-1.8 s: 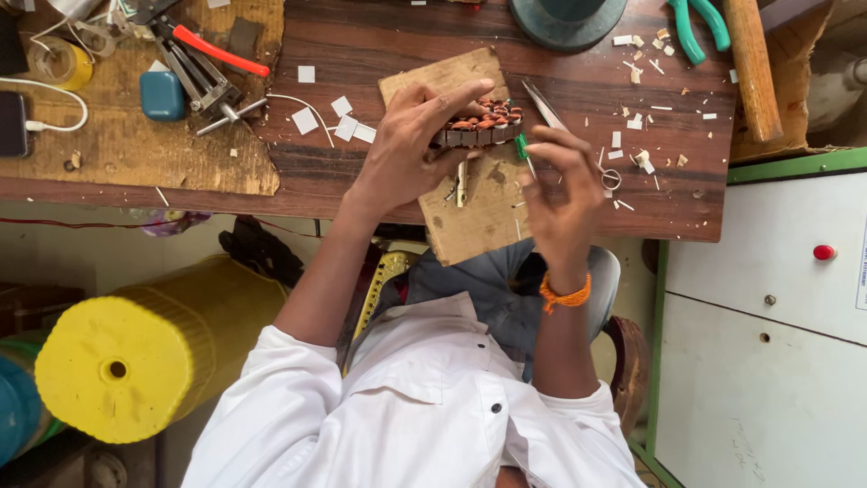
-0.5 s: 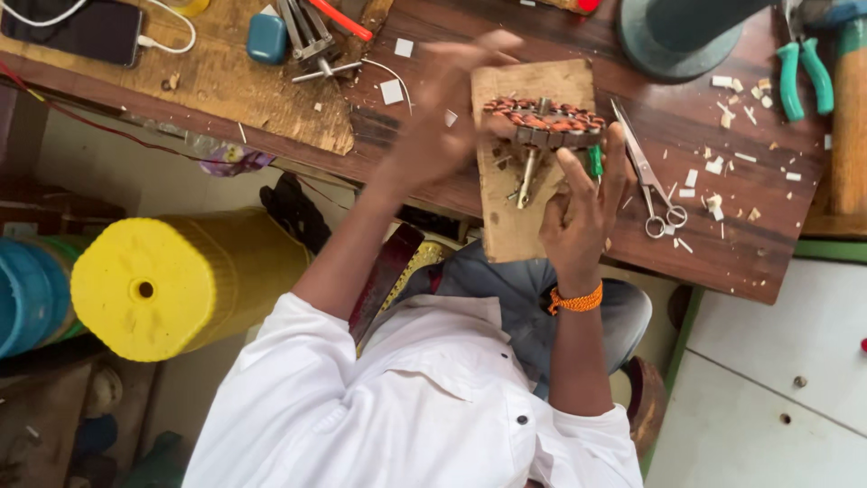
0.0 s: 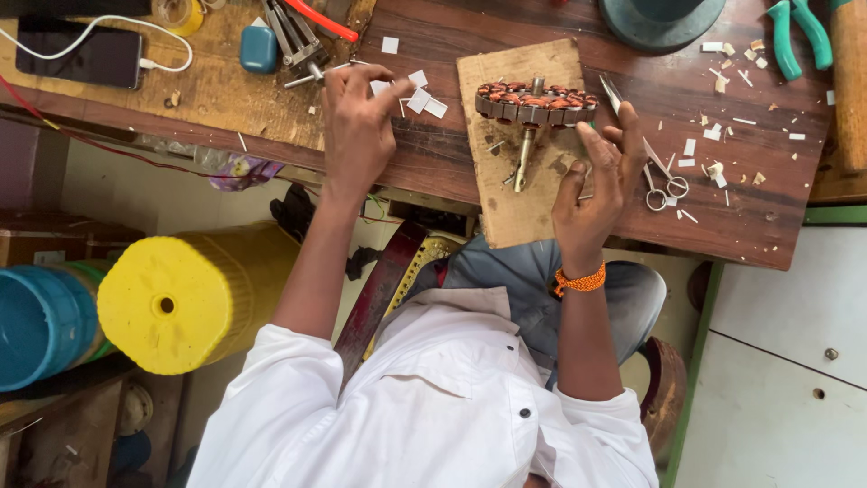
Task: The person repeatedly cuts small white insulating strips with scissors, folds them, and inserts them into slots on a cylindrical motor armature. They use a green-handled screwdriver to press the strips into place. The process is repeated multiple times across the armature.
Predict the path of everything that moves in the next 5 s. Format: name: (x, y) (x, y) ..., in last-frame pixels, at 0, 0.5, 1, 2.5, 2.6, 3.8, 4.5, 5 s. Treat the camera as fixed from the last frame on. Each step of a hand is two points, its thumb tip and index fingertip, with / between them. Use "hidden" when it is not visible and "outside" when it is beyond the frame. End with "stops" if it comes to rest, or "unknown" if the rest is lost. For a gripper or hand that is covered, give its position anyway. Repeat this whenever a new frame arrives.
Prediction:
steel scissors: (645, 146) (645, 146) (634, 173) (570, 268) (569, 268) (665, 280) (669, 300) (558, 263)
small white insulating paper piece: (419, 100) (427, 178) (444, 208) (571, 239) (573, 237) (568, 274) (582, 261) (572, 222)
left hand: (385, 101)/(412, 81) (415, 213)/(415, 182) (442, 212)/(437, 206) (580, 225)/(580, 225) (581, 222)/(581, 222) (571, 278)/(583, 258) (572, 270)/(595, 254) (578, 212)/(584, 204)
right hand: (584, 164)/(584, 122) (644, 188)/(637, 168) (643, 225)/(663, 199) (531, 343)/(525, 282) (531, 341)/(526, 282) (574, 282)/(586, 264) (582, 271)/(604, 270) (518, 314)/(517, 272)

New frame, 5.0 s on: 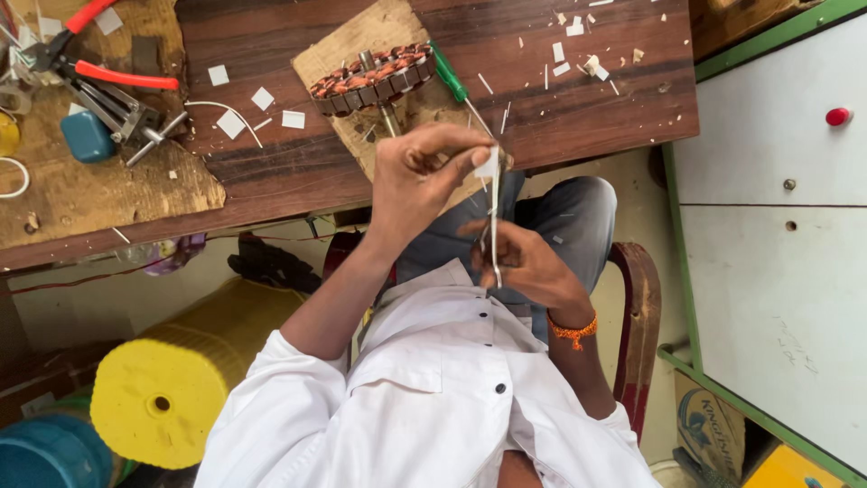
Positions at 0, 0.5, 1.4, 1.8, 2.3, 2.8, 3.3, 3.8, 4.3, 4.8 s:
steel scissors: (493, 210) (487, 201) (530, 192) (500, 214) (498, 212) (521, 205) (543, 99) (512, 98) stops
small white insulating paper piece: (486, 164) (475, 157) (476, 137) (495, 156) (492, 165) (474, 146) (449, 168) (451, 177) (459, 187) (438, 168)
left hand: (483, 154)/(486, 142) (471, 145)/(472, 141) (467, 138)/(457, 132) (484, 154)/(489, 141) (486, 158)/(487, 154) (472, 141)/(475, 132) (441, 170)/(436, 158) (445, 174)/(447, 174) (449, 179)/(458, 175) (431, 166)/(423, 159)
right hand: (476, 276)/(463, 234) (480, 298)/(459, 244) (494, 279)/(478, 232) (474, 301)/(468, 246) (479, 291)/(474, 254) (501, 271)/(496, 249) (565, 145)/(578, 106) (458, 173)/(459, 156) (465, 184)/(470, 177) (453, 159)/(450, 147)

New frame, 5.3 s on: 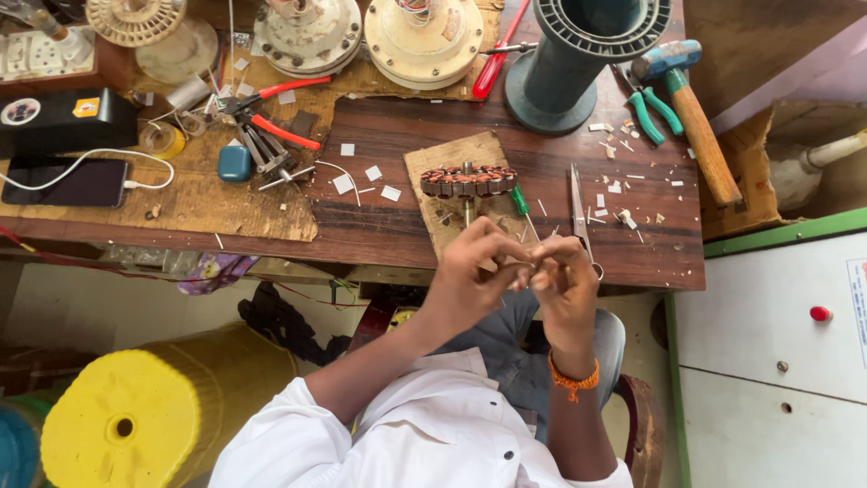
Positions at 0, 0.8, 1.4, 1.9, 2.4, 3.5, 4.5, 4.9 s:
small white insulating paper piece: (531, 264) (502, 270) (499, 290) (494, 274) (491, 280) (475, 307) (537, 293) (540, 292)
left hand: (526, 271)/(531, 257) (492, 273)/(498, 261) (494, 290)/(493, 286) (484, 273)/(485, 268) (484, 279)/(484, 268) (477, 301)/(476, 294) (475, 209)/(489, 151) (473, 192)/(478, 136)
right hand: (535, 264)/(536, 253) (509, 272)/(513, 263) (503, 293)/(511, 288) (503, 273)/(503, 263) (496, 279)/(501, 272) (487, 297)/(475, 291) (544, 301)/(538, 296) (547, 301)/(542, 294)

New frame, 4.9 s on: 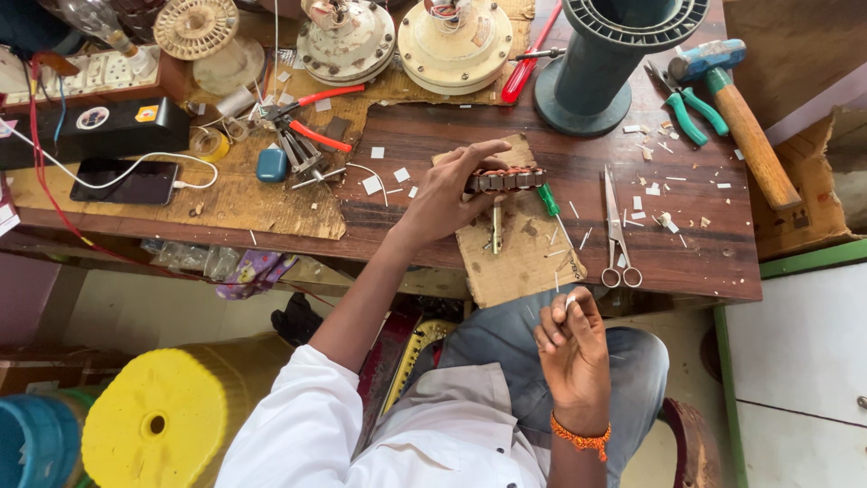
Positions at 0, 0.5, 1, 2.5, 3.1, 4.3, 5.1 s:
copper-wound motor armature with shaft: (501, 180) (489, 169) (495, 206) (507, 209) (500, 215) (517, 214) (531, 216)
small white insulating paper piece: (570, 301) (588, 305) (578, 313) (525, 204) (518, 213) (534, 216) (553, 216)
left hand: (500, 198)/(505, 142) (488, 176)/(450, 82) (499, 218)/(463, 135) (527, 222)/(499, 131) (511, 219)/(512, 187) (532, 227)/(531, 198) (552, 229)/(536, 208)
right hand: (577, 309)/(572, 303) (593, 311)/(588, 306) (581, 318)/(586, 310) (540, 205)/(535, 200) (531, 214)/(530, 203) (550, 228)/(542, 216) (573, 236)/(557, 215)

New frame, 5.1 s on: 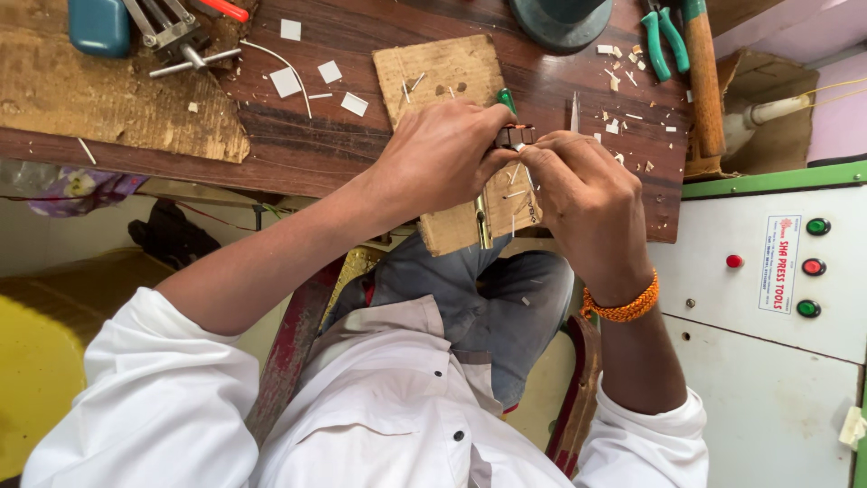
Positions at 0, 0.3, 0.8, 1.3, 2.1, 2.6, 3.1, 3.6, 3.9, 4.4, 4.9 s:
copper-wound motor armature with shaft: (488, 141) (492, 133) (494, 130) (486, 140) (464, 177) (462, 184) (467, 195) (466, 190) (465, 182) (459, 168) (480, 109)
small white insulating paper piece: (520, 148) (519, 138) (521, 134) (499, 149) (461, 192) (466, 196) (459, 218) (469, 191) hidden hidden hidden
left hand: (508, 158)/(491, 131) (507, 152)/(485, 128) (502, 157)/(490, 122) (483, 164)/(493, 129) (469, 195)/(449, 152) (470, 201)/(452, 163) (467, 219)/(447, 180) (470, 212)/(452, 174) (451, 213)/(453, 142) (435, 182)/(445, 145) (466, 134)/(510, 76)
right hand: (537, 173)/(527, 149) (533, 156)/(525, 138) (525, 143)/(522, 130) (502, 151)/(525, 123) (458, 196)/(479, 154) (465, 198)/(485, 164) (467, 219)/(484, 185) (473, 207)/(489, 177) (482, 200)/(498, 167) (519, 197)/(529, 162) (649, 244)/(645, 235)

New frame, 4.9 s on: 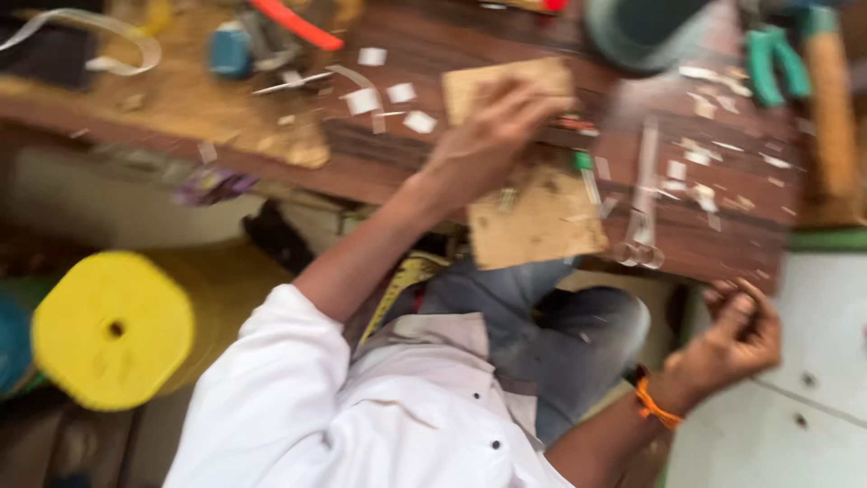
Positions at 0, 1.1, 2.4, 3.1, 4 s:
steel scissors: (643, 199) (648, 198) (559, 296) (613, 300) (698, 331)
white insulating paper square: (362, 102) (370, 118) (561, 263) (574, 232) (579, 310)
left hand: (530, 152)/(578, 95) (369, 115)/(368, 99) (554, 250)/(554, 247) (558, 215)/(559, 210) (575, 302)/(589, 290)
right hand: (746, 292)/(740, 281) (630, 226)/(651, 220) (519, 379)/(503, 316) (549, 359)/(538, 330) (588, 333)/(591, 301)

